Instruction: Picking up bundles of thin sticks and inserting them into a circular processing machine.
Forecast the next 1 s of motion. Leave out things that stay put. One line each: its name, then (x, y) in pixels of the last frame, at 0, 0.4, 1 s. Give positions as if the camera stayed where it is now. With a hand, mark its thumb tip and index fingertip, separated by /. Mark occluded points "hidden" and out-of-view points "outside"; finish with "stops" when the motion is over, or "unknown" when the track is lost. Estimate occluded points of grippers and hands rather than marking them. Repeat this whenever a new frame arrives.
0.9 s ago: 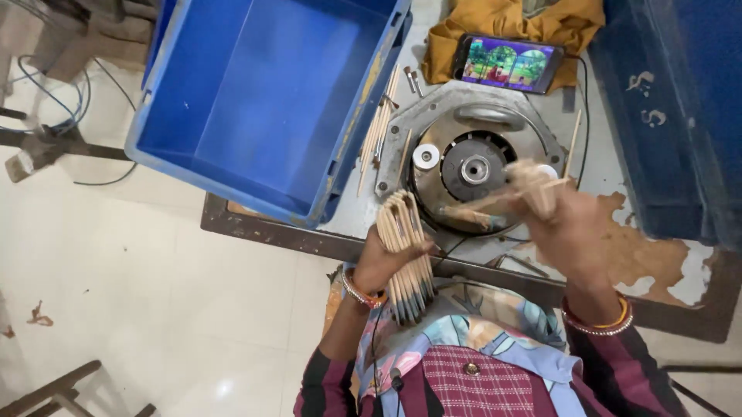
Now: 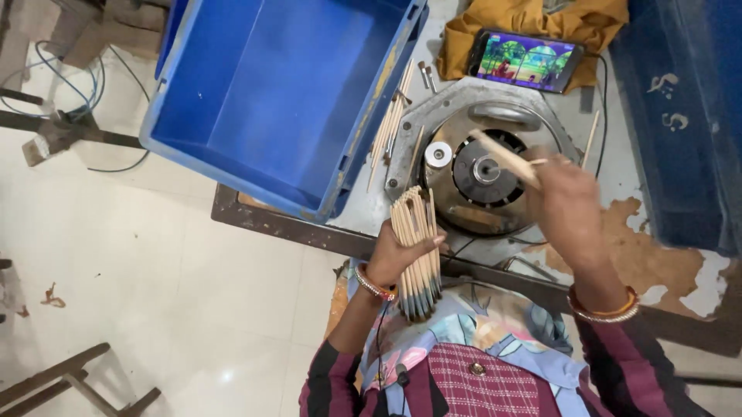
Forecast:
small bunch of wooden sticks: (512, 161) (501, 168) (484, 159)
left hand: (438, 241)/(434, 228) (436, 246)/(424, 213) (418, 237)/(420, 229)
right hand: (531, 176)/(526, 162) (506, 178)/(499, 160) (499, 167)/(502, 154)

